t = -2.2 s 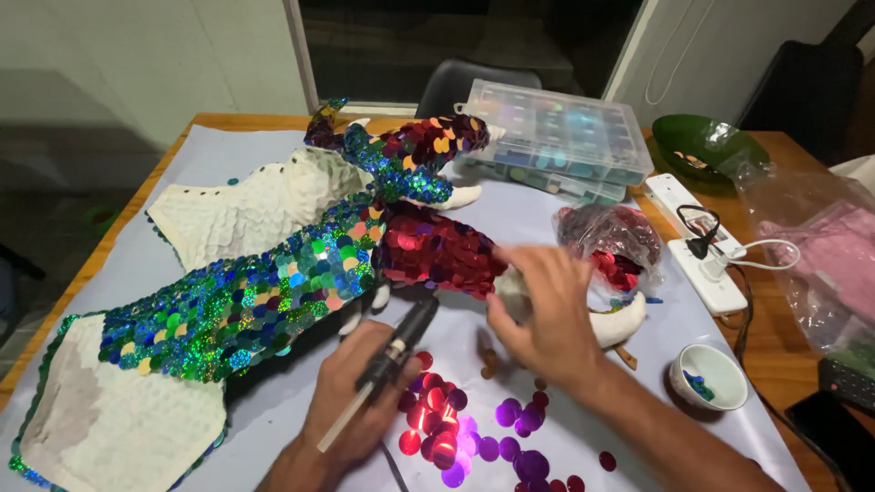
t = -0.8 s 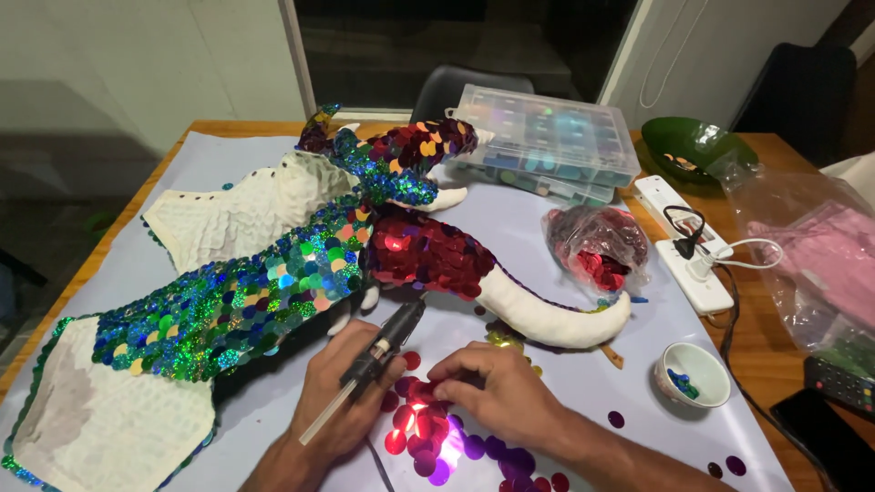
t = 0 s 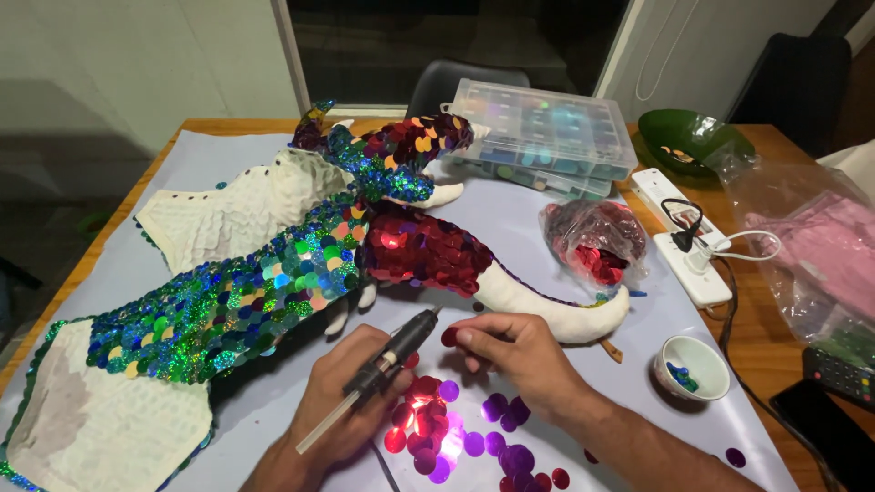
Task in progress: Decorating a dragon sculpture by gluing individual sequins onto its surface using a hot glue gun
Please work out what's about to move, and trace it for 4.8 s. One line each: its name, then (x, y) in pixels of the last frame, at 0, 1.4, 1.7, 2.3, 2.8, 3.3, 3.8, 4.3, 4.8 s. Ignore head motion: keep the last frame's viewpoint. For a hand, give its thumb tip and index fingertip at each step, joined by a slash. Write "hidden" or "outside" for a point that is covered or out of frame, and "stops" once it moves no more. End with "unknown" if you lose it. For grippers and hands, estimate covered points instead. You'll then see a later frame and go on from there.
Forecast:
black hot glue gun: (386, 364) (403, 365) stops
red sequin: (450, 336) (456, 324) (459, 321) (484, 278) (478, 281) (476, 277) (477, 275) (480, 275) hidden
right hand: (458, 335)/(446, 335) (470, 326)/(459, 325) (471, 322)/(463, 326) (494, 287)/(498, 287) (480, 284)/(485, 287) (482, 284)/(483, 278) (482, 283)/(483, 277) (507, 288)/(498, 273) (487, 301)/(486, 274)

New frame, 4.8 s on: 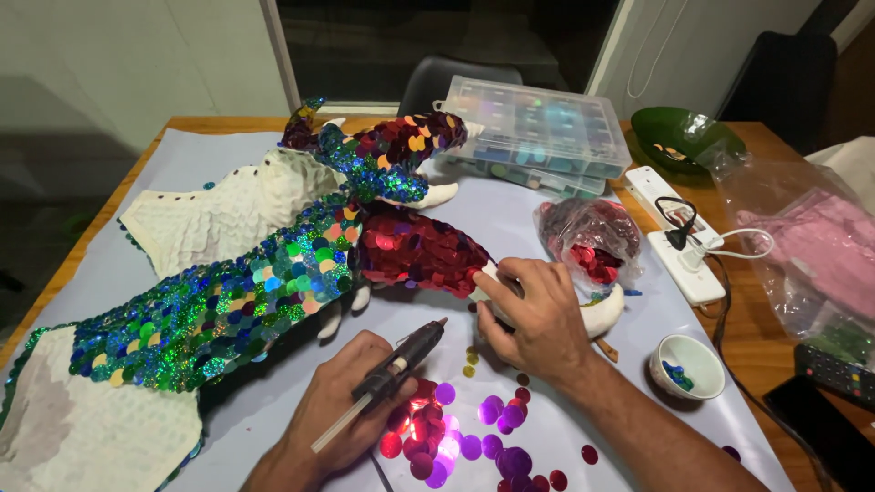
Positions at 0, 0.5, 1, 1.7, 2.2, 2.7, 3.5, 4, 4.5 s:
black hot glue gun: (395, 368) (393, 367) (393, 366) (394, 366) (392, 363) (393, 361) (382, 365) (358, 390) (309, 476)
left hand: (411, 381)/(397, 379) (411, 381)/(405, 374) (412, 381)/(408, 369) (411, 380)/(407, 366) (411, 381)/(405, 369) (410, 377)/(404, 368) (402, 377)/(396, 365) (389, 402)/(376, 377) outside/(321, 459)
right hand: (482, 304)/(480, 276) (483, 303)/(480, 275) (480, 304)/(478, 275) (528, 289)/(513, 262) (491, 310)/(479, 277) (464, 284)/(477, 280) (481, 287)/(488, 283) (495, 455)/(489, 436) outside

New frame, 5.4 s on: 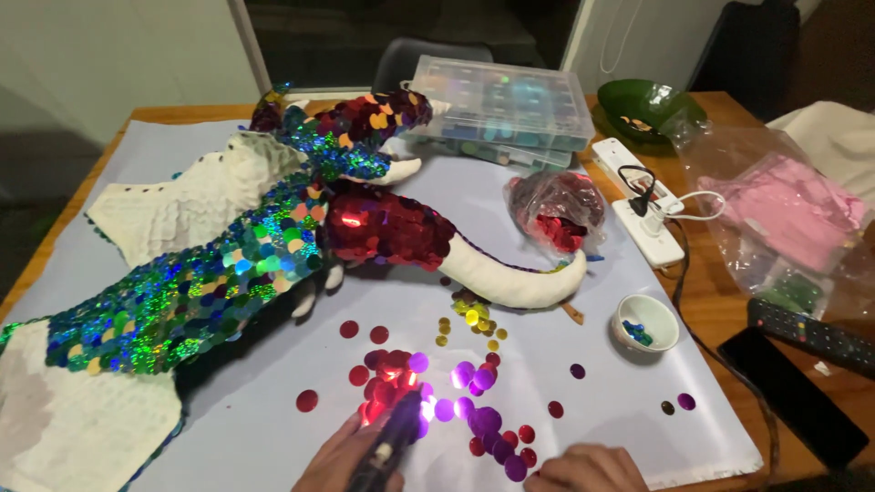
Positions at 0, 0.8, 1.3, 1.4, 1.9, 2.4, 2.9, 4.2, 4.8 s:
black hot glue gun: (381, 452) (354, 448) (356, 450) (359, 451) (360, 450) (362, 357) (373, 347) (378, 349) (367, 356)
small purple sequin: (577, 370) (577, 370) (577, 370) (578, 374) (509, 339) (428, 298) (424, 304) (427, 302) (460, 223)
left hand: (401, 477)/(401, 411) (384, 469)/(385, 441) (384, 477)/(383, 461) (384, 471)/(375, 470) (389, 462)/(390, 451) (385, 377)/(384, 360) (387, 365)/(388, 357) (391, 364)/(386, 376) (386, 369)/(371, 368)
right hand: (537, 486)/(525, 478) (585, 426)/(577, 405) (569, 393)/(565, 370) (576, 386)/(572, 363) (578, 371)/(574, 369) (437, 293)/(433, 300) (434, 301)/(430, 305) (437, 300)/(432, 306) (468, 223)/(465, 224)

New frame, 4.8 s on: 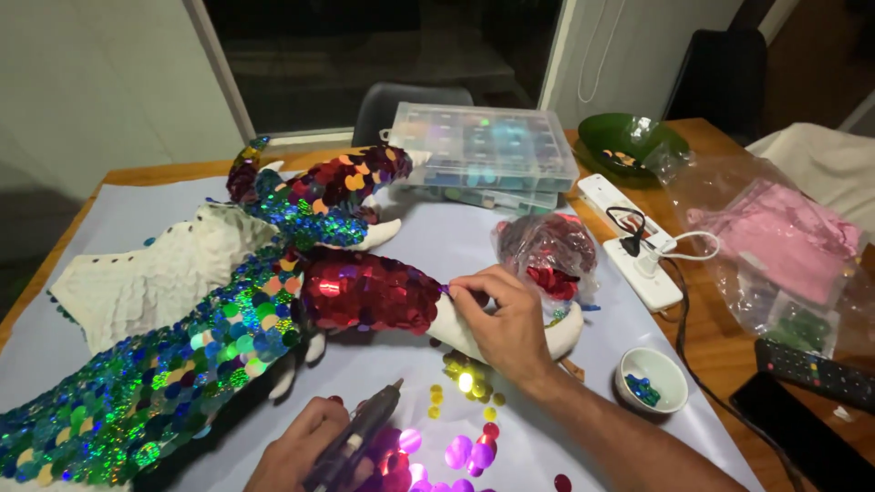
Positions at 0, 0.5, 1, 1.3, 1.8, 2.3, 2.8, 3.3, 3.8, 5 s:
black hot glue gun: (351, 440) (350, 442) (346, 442) (340, 445) (341, 454) (343, 453) (340, 450) (344, 449) (336, 455) (352, 456)
small purple sequin: hidden hidden hidden hidden (473, 469) hidden hidden hidden (408, 378) (410, 392)
left hand: (373, 453)/(357, 453) (373, 459)/(359, 448) (367, 460)/(356, 445) (361, 463)/(356, 435) (359, 473)/(358, 443) (361, 474)/(360, 446) (360, 472)/(356, 443) (363, 473)/(358, 444) (358, 478)/(352, 447) (369, 476)/(366, 465)
right hand: (453, 287)/(450, 288) (450, 297)/(444, 293) (482, 309)/(446, 293) (492, 300)/(462, 284) (480, 467)/(469, 451) (464, 486)/(470, 469) (459, 455)/(457, 436) (452, 458)/(456, 460) (415, 381)/(415, 388) (419, 390)/(415, 395)

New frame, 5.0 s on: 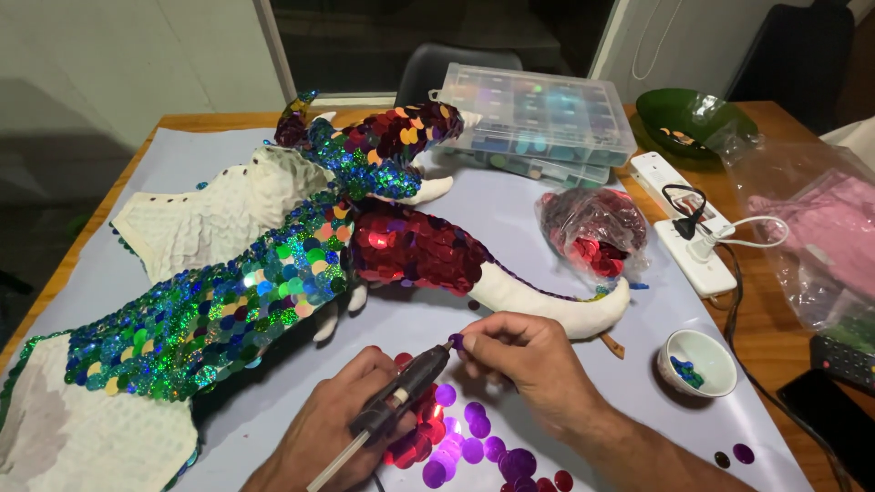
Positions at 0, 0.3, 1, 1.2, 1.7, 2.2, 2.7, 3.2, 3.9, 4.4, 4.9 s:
black hot glue gun: (396, 395) (398, 398) (398, 399) (399, 398) (403, 400) (397, 398) (398, 393) (394, 392) (392, 390) (367, 370) (375, 379)
small purple sequin: (455, 342) (457, 343) (455, 346) (455, 345) (458, 343) (478, 305) (486, 256) (492, 252) (482, 261) hidden hidden
left hand: (412, 414)/(409, 404) (412, 416)/(410, 409) (414, 418)/(409, 407) (412, 418)/(406, 416) (415, 418)/(405, 417) (414, 417)/(404, 405) (409, 415)/(398, 402) (412, 410)/(400, 398) (409, 405)/(402, 396) (388, 394)/(385, 370) (393, 403)/(390, 371)
right hand: (464, 341)/(460, 345) (467, 345)/(456, 327) (463, 344)/(457, 350) (463, 344)/(457, 347) (467, 343)/(459, 346) (492, 304)/(485, 301) (487, 264)/(488, 258) (519, 272)/(497, 251) (515, 284)/(487, 259) (482, 371)/(467, 371) (523, 437)/(496, 414)

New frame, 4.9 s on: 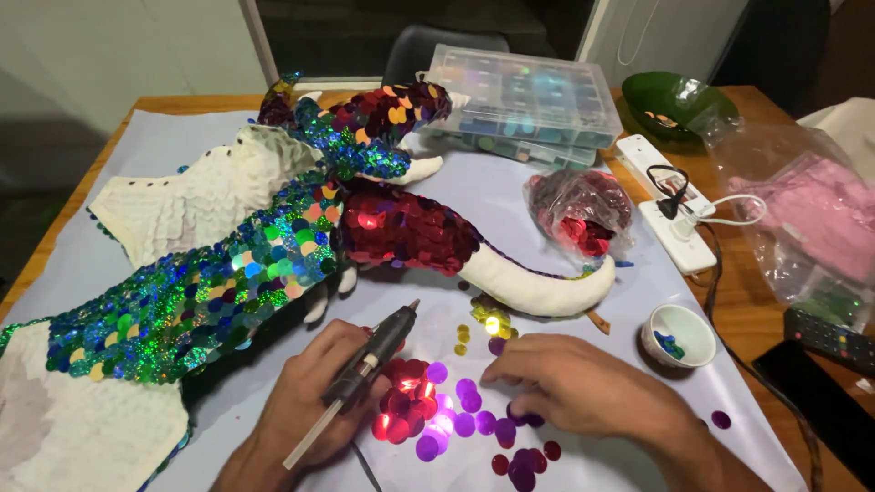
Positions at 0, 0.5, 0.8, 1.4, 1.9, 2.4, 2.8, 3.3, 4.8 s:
black hot glue gun: (366, 359) (372, 365) (405, 421) (368, 387) (351, 387) (516, 464) (558, 476) (518, 447) (401, 333)
small purple sequin: (720, 420) (720, 420) (720, 420) (720, 420) (708, 417) (705, 441) (690, 481) hidden (455, 281)
left hand: (385, 382)/(381, 352) (389, 387)/(384, 363) (411, 447)/(438, 417) (386, 413)/(401, 376) (380, 407)/(386, 375) (513, 466)/(514, 460) outside/(573, 469) (535, 474)/(535, 437) (420, 350)/(411, 350)
right hand: (513, 412)/(487, 391) (541, 452)/(535, 421) (518, 490)/(499, 459) (712, 438)/(734, 404) (709, 423)/(710, 414) (692, 491)/(698, 442) outside/(691, 465) outside (466, 279)/(457, 286)

